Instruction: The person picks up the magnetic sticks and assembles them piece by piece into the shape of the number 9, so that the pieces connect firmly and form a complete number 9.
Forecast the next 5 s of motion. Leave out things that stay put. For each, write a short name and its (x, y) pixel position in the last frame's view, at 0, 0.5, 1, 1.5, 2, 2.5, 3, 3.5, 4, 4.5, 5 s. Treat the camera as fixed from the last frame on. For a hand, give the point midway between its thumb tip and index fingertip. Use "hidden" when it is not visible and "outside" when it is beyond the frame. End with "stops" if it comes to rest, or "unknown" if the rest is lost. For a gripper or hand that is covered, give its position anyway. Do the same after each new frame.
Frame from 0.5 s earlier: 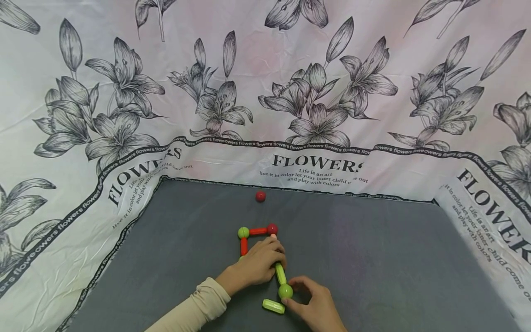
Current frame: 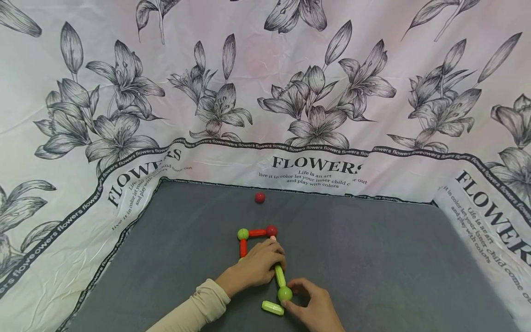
light green magnetic stick: (273, 308) (273, 308) (273, 308) (273, 308) (273, 308) (273, 308) (267, 303) stops
left hand: (284, 266) (283, 268) (284, 274) (283, 290) (278, 308) (278, 308) (272, 303) (272, 300) (270, 300) (247, 252) (251, 246)

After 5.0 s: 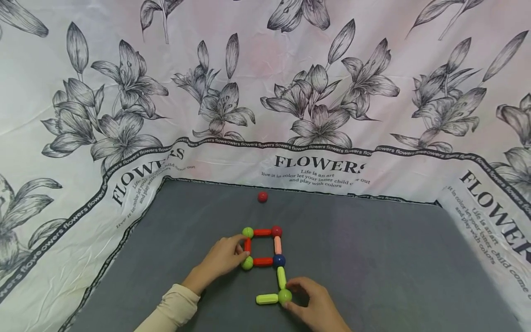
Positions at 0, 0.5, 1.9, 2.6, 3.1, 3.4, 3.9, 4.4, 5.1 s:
light green magnetic stick: (267, 299) (275, 299) (278, 299) stops
red magnetic ball: (263, 196) (263, 196) (263, 196) (263, 196) (263, 196) (263, 197) (255, 207) (253, 238) (263, 291)
multicolored magnetic stick and ball assembly: (265, 250) (277, 250) (282, 249) stops
left hand: (253, 245) (265, 242) (268, 218) (267, 196) (268, 196) (270, 199) (262, 208) (261, 239) (273, 295)

